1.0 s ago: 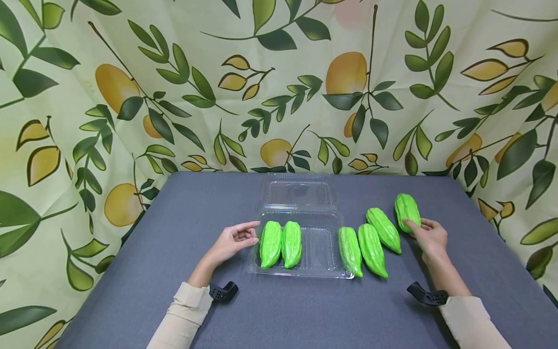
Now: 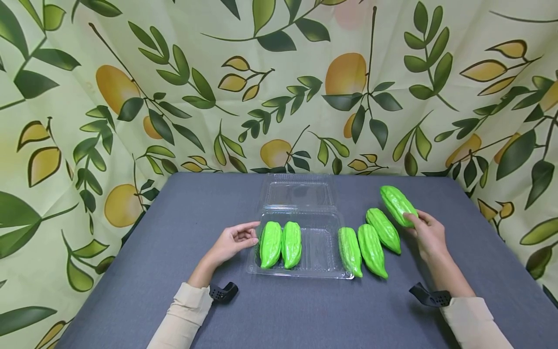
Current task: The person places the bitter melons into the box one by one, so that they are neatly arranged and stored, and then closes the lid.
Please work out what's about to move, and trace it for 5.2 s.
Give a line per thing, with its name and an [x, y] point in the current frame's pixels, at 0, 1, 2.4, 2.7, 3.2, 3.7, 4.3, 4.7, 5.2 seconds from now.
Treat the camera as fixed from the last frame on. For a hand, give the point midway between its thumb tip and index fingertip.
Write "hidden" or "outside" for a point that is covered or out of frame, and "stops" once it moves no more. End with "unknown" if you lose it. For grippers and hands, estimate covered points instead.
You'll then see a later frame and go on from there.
green bitter melon: [398, 207] [386, 204] [362, 211] [358, 213] [351, 221] [343, 226] [336, 230] [331, 232] [324, 234]
right hand: [411, 211] [404, 208] [386, 209] [382, 209] [373, 211] [364, 213] [353, 212] [346, 212] [336, 212]

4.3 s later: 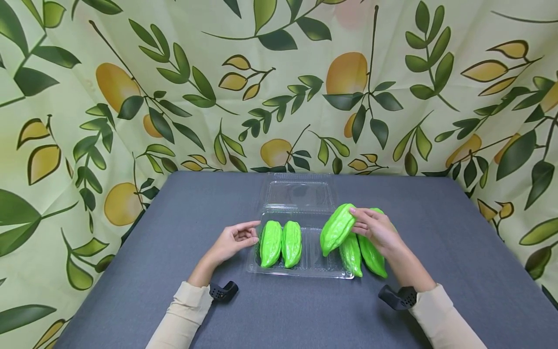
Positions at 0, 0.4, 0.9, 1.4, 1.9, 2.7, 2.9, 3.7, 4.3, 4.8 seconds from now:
green bitter melon: [337, 230] [331, 232] [325, 234] [318, 237] [312, 241] [312, 244] [318, 244] stops
right hand: [353, 212] [346, 211] [336, 212] [326, 214] [319, 219] [317, 225] [318, 228] [331, 223] [355, 221] [381, 216]

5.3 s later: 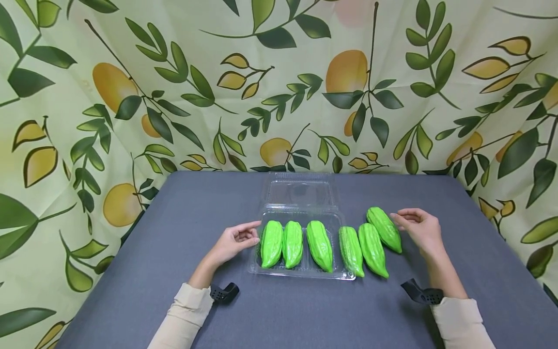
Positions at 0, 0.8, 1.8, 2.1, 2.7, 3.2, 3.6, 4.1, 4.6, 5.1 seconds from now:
green bitter melon: [385, 229] [385, 229] [386, 228] [385, 228] [386, 229] [390, 227] [397, 221] [390, 217] [371, 217] [360, 220]
clear plastic box with hinged lid: [302, 243] [302, 243] [302, 243] [302, 243] [302, 243] [302, 243] [307, 244] [313, 243] stops
right hand: [399, 214] [392, 219] [390, 222] [389, 222] [391, 222] [394, 219] [400, 214] [394, 208] [379, 208] [368, 212]

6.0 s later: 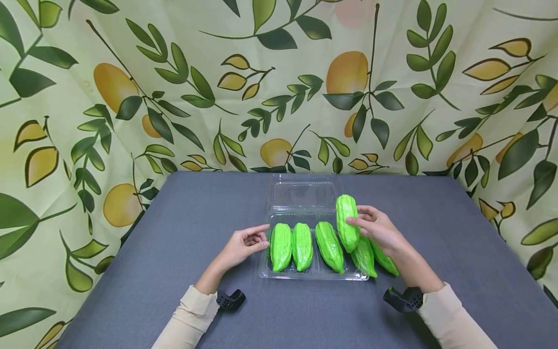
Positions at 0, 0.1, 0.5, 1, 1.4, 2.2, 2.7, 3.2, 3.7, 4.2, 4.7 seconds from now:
green bitter melon: [347, 223] [346, 223] [346, 223] [344, 224] [345, 224] [343, 228] [343, 234] [343, 246] stops
right hand: [354, 213] [353, 214] [351, 215] [349, 214] [348, 212] [348, 216] [347, 219] [345, 227] [345, 229] [347, 233] [353, 229]

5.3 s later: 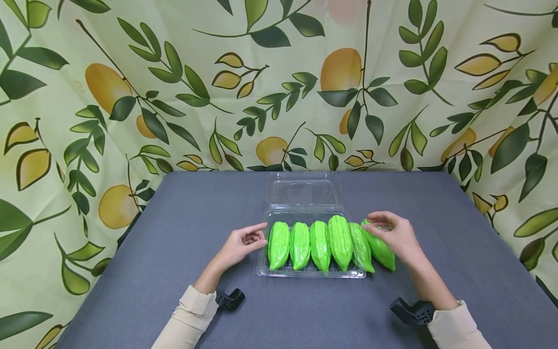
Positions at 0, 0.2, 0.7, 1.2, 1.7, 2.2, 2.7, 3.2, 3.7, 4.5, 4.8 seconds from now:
green bitter melon: [379, 246] [379, 246] [379, 246] [379, 246] [380, 242] [380, 243] [380, 243] [379, 241] [380, 235] [378, 228] [375, 228]
right hand: [370, 221] [380, 223] [389, 227] [385, 229] [381, 230] [380, 231] [383, 229] [383, 229] [384, 222] [382, 214] [379, 212]

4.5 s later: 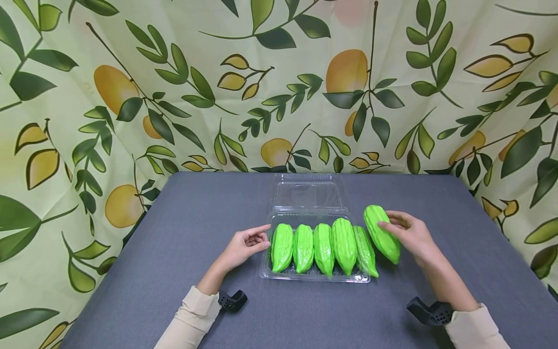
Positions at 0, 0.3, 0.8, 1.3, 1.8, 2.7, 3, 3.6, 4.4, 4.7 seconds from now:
green bitter melon: [382, 234] [379, 233] [371, 232] [363, 231] [357, 231] [345, 232] [341, 232] [332, 231] [318, 233] [312, 236]
right hand: [387, 217] [384, 215] [378, 214] [370, 214] [364, 214] [353, 216] [349, 215] [340, 215] [326, 218] [319, 220]

